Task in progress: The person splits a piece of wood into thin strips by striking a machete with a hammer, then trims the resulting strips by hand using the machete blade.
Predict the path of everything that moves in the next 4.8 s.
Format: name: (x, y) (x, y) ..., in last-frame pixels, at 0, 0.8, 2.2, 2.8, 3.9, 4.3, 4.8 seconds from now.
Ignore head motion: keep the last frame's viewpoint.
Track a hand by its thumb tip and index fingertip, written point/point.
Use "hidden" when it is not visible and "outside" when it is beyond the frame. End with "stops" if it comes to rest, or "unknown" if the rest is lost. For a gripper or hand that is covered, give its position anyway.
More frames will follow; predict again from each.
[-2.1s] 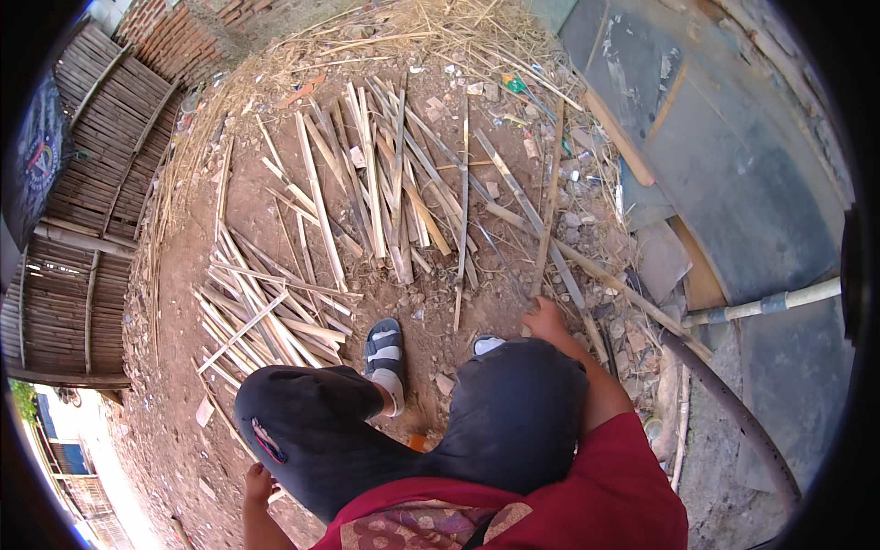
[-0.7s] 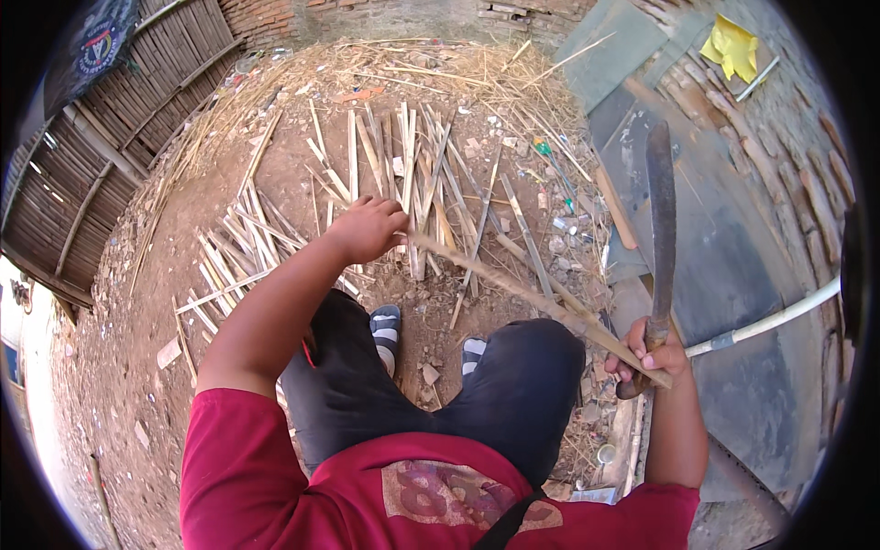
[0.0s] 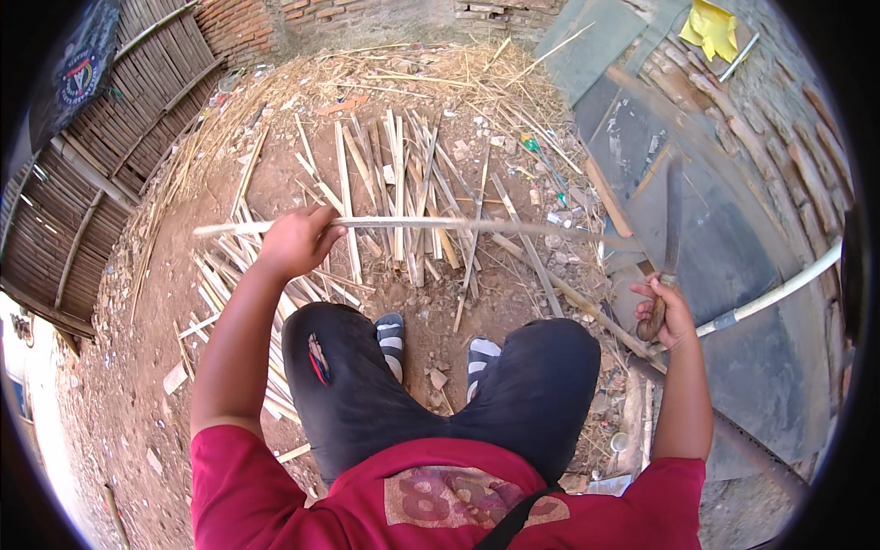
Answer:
machete with wooden handle: (672, 245) (506, 157) (570, 173) (515, 201) (529, 195) (473, 180) (454, 176)
long weathered bamboo strip: (419, 223) (358, 224) (418, 236) (373, 205) (391, 200) (392, 195) (388, 203)
left hand: (342, 232)/(332, 222) (402, 223)/(379, 220) (238, 333)/(221, 310) (142, 182)/(212, 151) (264, 163)/(320, 159) (270, 150)/(325, 148) (284, 139)/(315, 161)
right hand: (656, 281)/(651, 280) (478, 219)/(478, 195) (524, 197)/(519, 183) (489, 215)/(485, 222) (514, 232)/(531, 226) (482, 251)/(499, 237) (449, 256)/(466, 241)

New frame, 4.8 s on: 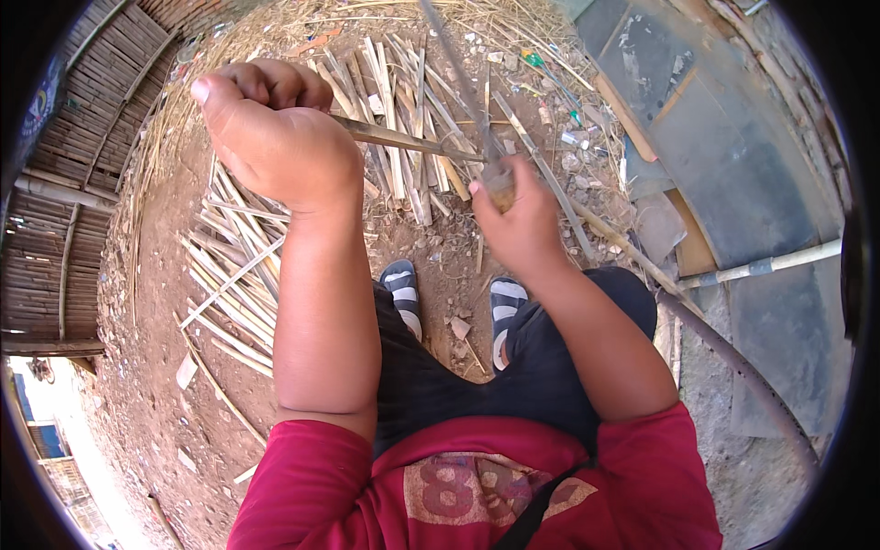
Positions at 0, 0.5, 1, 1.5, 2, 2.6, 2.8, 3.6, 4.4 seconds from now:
machete with wooden handle: (469, 94) (454, 86) (469, 100) (453, 125) (438, 109) (446, 135) (446, 148) (461, 101) (429, 174)
long weathered bamboo strip: (388, 137) (363, 142) (371, 140) (377, 139) (368, 140) (380, 139) (380, 140) (373, 142) (401, 166)
left hand: (208, 77)/(262, 96) (211, 92)/(262, 112) (215, 90)/(265, 110) (220, 90)/(261, 84) (221, 95)/(244, 78) (245, 90)/(251, 68) (252, 93)/(255, 70) (227, 93)/(252, 74) (262, 63)/(262, 68)
right hand: (473, 196)/(491, 175) (463, 199)/(477, 180) (475, 201)/(489, 182) (461, 214)/(476, 199) (452, 214)/(464, 196) (454, 220)/(466, 203) (462, 224)/(474, 211) (460, 204)/(473, 190) (451, 238)/(465, 222)

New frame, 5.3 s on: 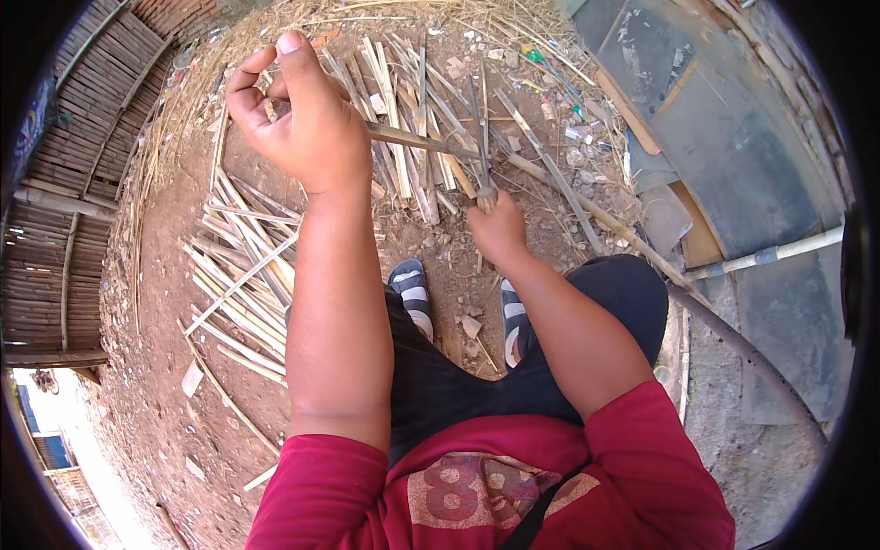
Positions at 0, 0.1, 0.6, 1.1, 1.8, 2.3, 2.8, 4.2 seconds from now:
machete with wooden handle: (481, 143) (459, 117) (456, 135) (520, 122) (653, 86) (683, 66) (580, 70) (403, 181)
long weathered bamboo strip: (399, 136) (390, 137) (389, 136) (328, 111) (475, 73) (575, 84) (499, 34) (383, 201)
left hand: (294, 40)/(268, 57) (279, 44)/(257, 63) (258, 50)/(249, 68) (94, 149)/(128, 139) (127, 125)/(108, 149) (455, 170)/(417, 131) (365, 148)/(345, 177) (352, 429)/(337, 436)
right hand: (476, 212)/(486, 202) (461, 208)/(473, 195) (457, 212)/(468, 199) (485, 168)/(492, 172) (586, 83)/(603, 96) (590, 79)/(609, 90) (568, 94)/(583, 89) (501, 198)/(500, 182)

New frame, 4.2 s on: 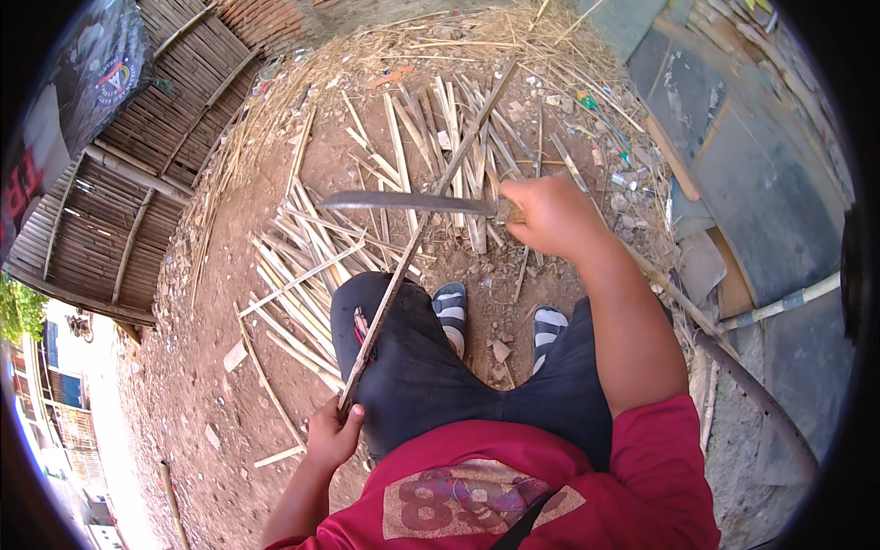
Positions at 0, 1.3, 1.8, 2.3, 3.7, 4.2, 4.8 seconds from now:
machete with wooden handle: (433, 203) (458, 149) (472, 132) (455, 153) (392, 260) (410, 197) (417, 263)
long weathered bamboo strip: (424, 223) (432, 235) (433, 234) (431, 232) (424, 220) (414, 230) (440, 236)
right hand: (511, 224)/(511, 210) (522, 205)/(523, 192) (530, 196)/(533, 186) (520, 206)/(524, 193) (476, 258)/(475, 244) (481, 237)/(485, 221) (503, 252)/(502, 238)

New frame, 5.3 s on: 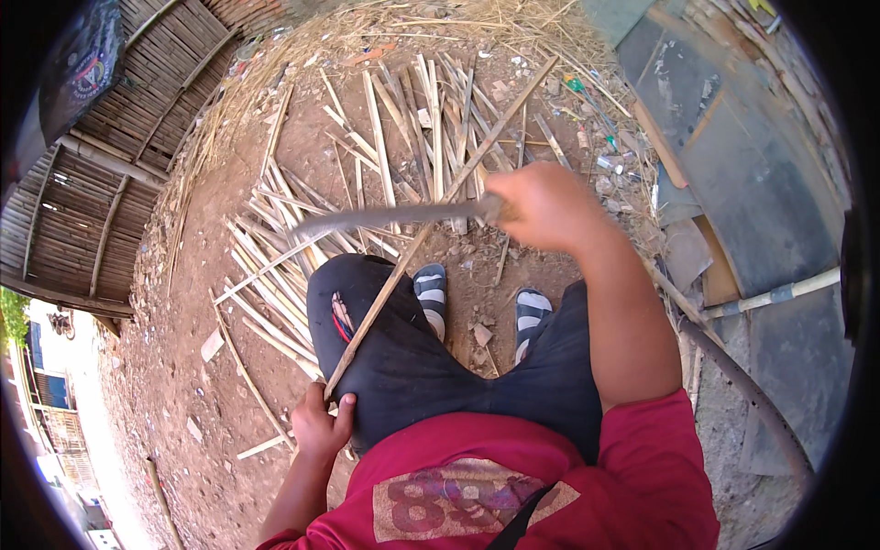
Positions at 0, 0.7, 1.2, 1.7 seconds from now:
machete with wooden handle: (413, 213) (444, 124) (448, 118) (455, 108)
long weathered bamboo strip: (432, 221) (427, 198) (424, 200) (415, 200)
right hand: (508, 209)/(509, 197) (524, 179)/(528, 164) (524, 172)/(530, 156) (522, 169)/(527, 154)

